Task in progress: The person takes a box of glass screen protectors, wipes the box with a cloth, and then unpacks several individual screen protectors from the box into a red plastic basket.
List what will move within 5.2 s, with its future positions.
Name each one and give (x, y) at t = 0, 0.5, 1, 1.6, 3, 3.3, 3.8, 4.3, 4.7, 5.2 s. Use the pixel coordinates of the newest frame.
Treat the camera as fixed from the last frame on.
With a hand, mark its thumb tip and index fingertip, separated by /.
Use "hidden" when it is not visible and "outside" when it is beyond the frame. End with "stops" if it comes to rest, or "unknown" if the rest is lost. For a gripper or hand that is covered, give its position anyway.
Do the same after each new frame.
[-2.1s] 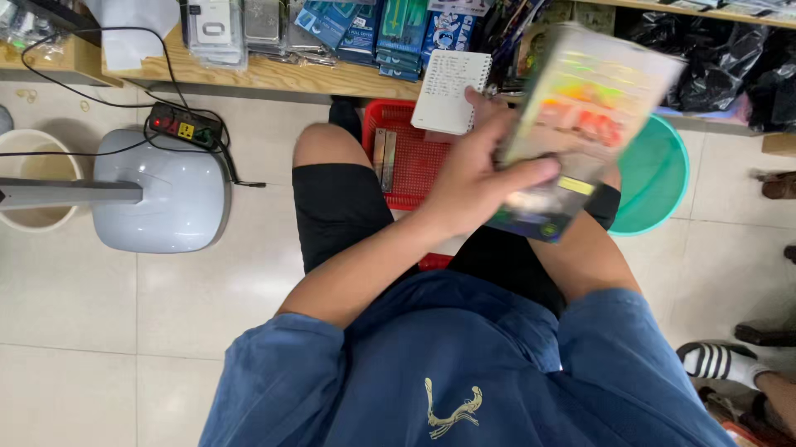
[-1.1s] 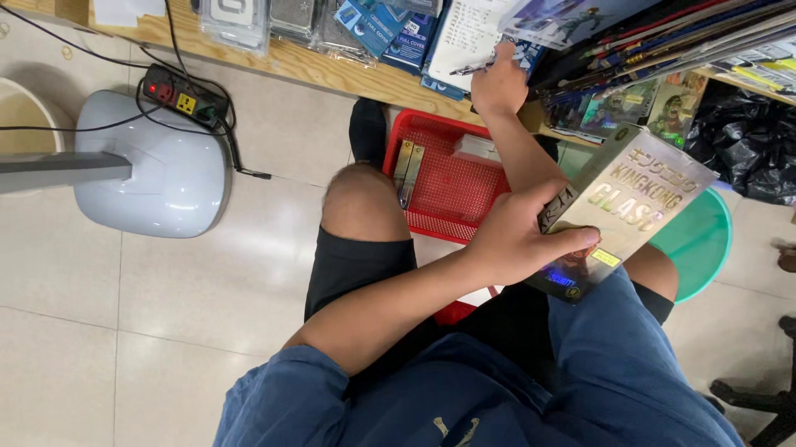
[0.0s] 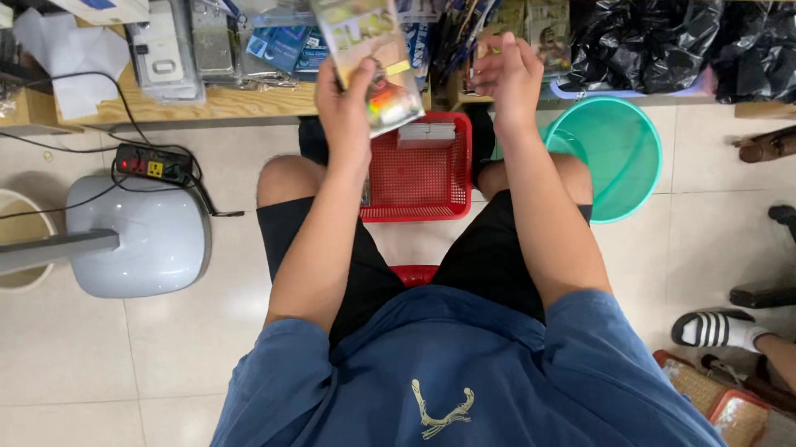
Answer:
shiny Kingkong Glass box: (371, 62) (420, 56) (507, 73) (572, 56) stops
shiny Kingkong Glass box marked 12: (367, 170) (367, 170) (367, 170) (367, 170) (367, 170) (367, 170) (379, 173) (381, 149) (421, 137) (457, 225)
left hand: (373, 67)/(358, 51) (413, 73)/(407, 58) (435, 87)/(424, 63) (462, 146)/(460, 123) (497, 158)/(482, 166) (495, 207)/(494, 191) (486, 216)/(472, 213) (503, 212)/(477, 204) (541, 350)/(548, 332) (425, 222)/(460, 212)
right hand: (508, 37)/(485, 45) (431, 74)/(441, 35) (538, 85)/(528, 64) (592, 45)/(594, 36) (399, 143)/(399, 143) (358, 185)/(361, 165) (378, 188)/(394, 176) (373, 163)/(385, 158) (429, 168)/(429, 151) (475, 255)/(471, 227)

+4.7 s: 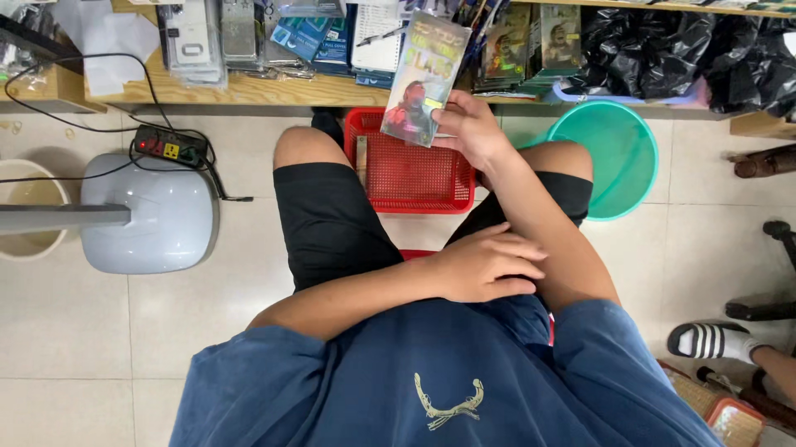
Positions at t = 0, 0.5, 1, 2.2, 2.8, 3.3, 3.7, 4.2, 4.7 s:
shiny Kingkong Glass box marked 12: (425, 81) (456, 162) (455, 171) (414, 149) (432, 148) (424, 199) (416, 137) (394, 138) (422, 217)
dark grey cloth: hidden hidden hidden (532, 159) (496, 162) (438, 144) (418, 181) (458, 203) (430, 140)
left hand: (533, 290)/(541, 276) (423, 155)/(460, 152) (420, 160)/(464, 157) (414, 159)/(398, 115) (402, 153)/(419, 132) (405, 156)/(438, 148) (377, 145)/(416, 146) (392, 141)/(386, 110) (410, 159)/(413, 118)
right hand: (431, 113)/(433, 98) (472, 194)/(470, 168) (624, 136)/(622, 132) (597, 151)/(563, 120) (477, 213)/(479, 163) (415, 206)/(403, 128) (413, 247)/(386, 200) (482, 191)/(473, 189) (424, 224)/(408, 155)

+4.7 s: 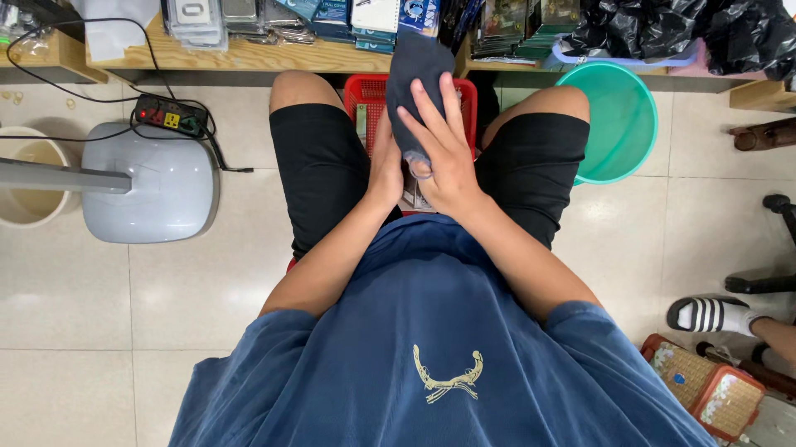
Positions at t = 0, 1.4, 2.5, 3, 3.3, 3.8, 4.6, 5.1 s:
shiny Kingkong Glass box marked 12: (413, 180) (412, 141) (382, 108) (392, 128) (389, 138) (383, 105) (423, 131) (427, 160)
dark grey cloth: (419, 89) (460, 88) (401, 181) (435, 107) (410, 119) (393, 150) (459, 125) (445, 133)
left hand: (401, 121)/(403, 88) (387, 123)/(403, 113) (368, 109)/(391, 109) (352, 123)/(397, 109) (375, 141)/(405, 129) (341, 102)/(393, 105) (412, 179)/(419, 108) (416, 184)/(430, 127)
right hand: (415, 167)/(399, 109) (459, 123)/(442, 87) (411, 212)/(398, 192) (435, 187)/(412, 128) (388, 145)/(393, 92) (358, 210)/(362, 148) (461, 191)/(445, 135) (456, 155)/(432, 113)

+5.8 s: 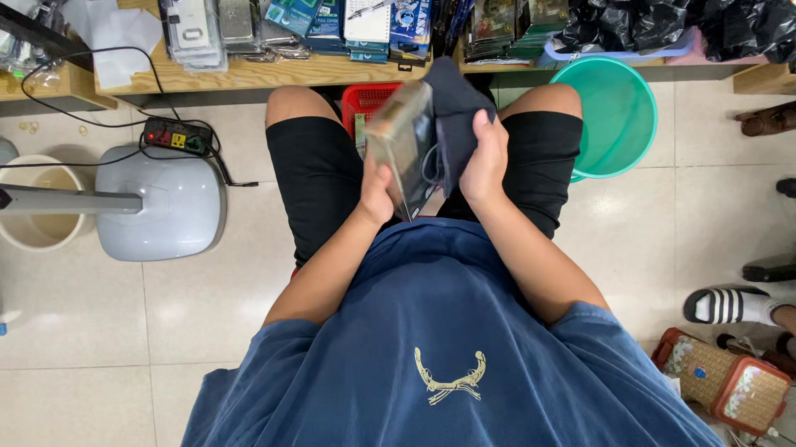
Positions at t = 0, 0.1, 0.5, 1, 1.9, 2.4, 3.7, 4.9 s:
shiny Kingkong Glass box marked 12: (403, 147) (380, 131) (366, 118) (366, 121) (407, 152) (361, 117) (392, 165) (373, 118)
dark grey cloth: (456, 122) (459, 121) (393, 160) (392, 165) (467, 110) (395, 184) (404, 148) (408, 171)
left hand: (393, 167)/(397, 120) (346, 125)/(385, 99) (331, 116)/(381, 105) (325, 113)/(355, 102) (385, 161)/(412, 124) (320, 128)/(366, 91) (356, 154)/(399, 145) (325, 121)/(402, 100)
right hand: (482, 113)/(459, 107) (488, 102)/(493, 97) (380, 211)/(367, 165) (364, 228)/(354, 185) (475, 168)/(467, 103) (389, 240)/(374, 207) (382, 209)/(375, 149) (360, 231)/(343, 197)

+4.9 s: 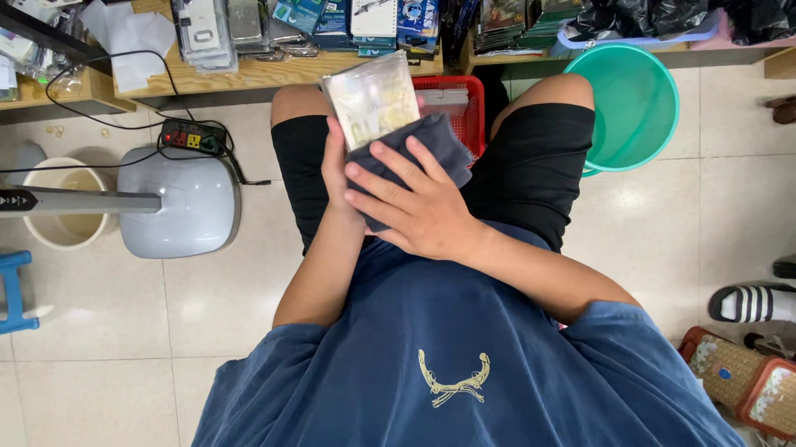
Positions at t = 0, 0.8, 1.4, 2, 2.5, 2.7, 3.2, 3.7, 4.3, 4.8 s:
shiny Kingkong Glass box marked 12: (376, 114) (371, 127) (380, 133) (399, 157) (416, 140) (422, 146) (419, 143) (427, 145) stops
dark grey cloth: (410, 168) (645, 142) (594, 167) (590, 165) (582, 161) stops
left hand: (327, 119)/(405, 96) (330, 110)/(372, 92) (347, 116)/(390, 99) (369, 131)/(413, 119) (427, 189)/(400, 106) (437, 188)/(414, 110) (429, 190)/(413, 113) (418, 150)/(401, 108) (421, 171)/(412, 112) (416, 177)/(424, 115)
right hand: (364, 228)/(345, 195) (685, 143)/(667, 143) (554, 163)/(560, 147) (589, 75)/(592, 62) (425, 162)/(431, 110) (448, 156)/(436, 113) (446, 141)/(438, 118) (451, 125)/(460, 108) (437, 144)/(438, 115) (445, 153)/(444, 106)

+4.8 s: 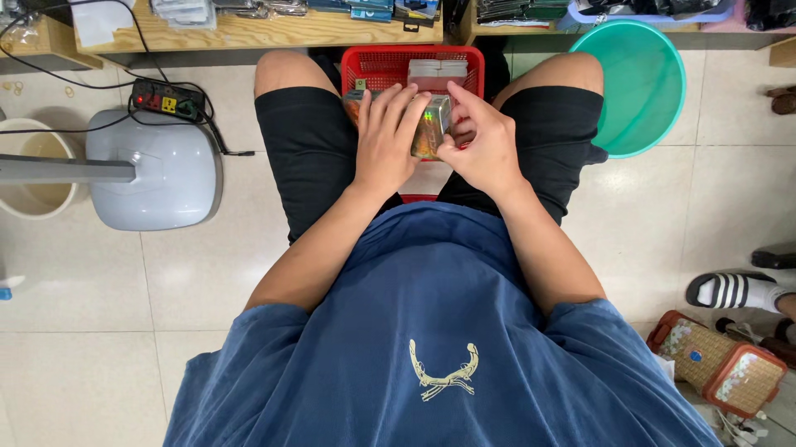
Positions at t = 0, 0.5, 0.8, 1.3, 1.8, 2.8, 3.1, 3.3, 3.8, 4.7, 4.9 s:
shiny Kingkong Glass box marked 12: (428, 125) (437, 123) (437, 121) (437, 121) (432, 123) (417, 121) (417, 119) (422, 121) (425, 113) (414, 112) (425, 113)
left hand: (415, 160)/(427, 94) (434, 155)/(416, 88) (441, 162)/(416, 84) (438, 166)/(425, 100) (436, 167)/(425, 106) (432, 156)/(412, 95) (432, 152)/(410, 92) (432, 161)/(419, 103) (436, 155)/(418, 96) (432, 147)/(379, 79) (426, 147)/(397, 82)
right hand: (448, 138)/(450, 86) (480, 114)/(459, 92) (461, 115)/(454, 95) (464, 112)/(452, 101) (449, 133)/(435, 134) (440, 141)/(438, 138) (437, 143)/(436, 137) (433, 150)/(434, 147) (440, 138)/(450, 112) (432, 143)/(434, 113) (438, 139)/(439, 108)

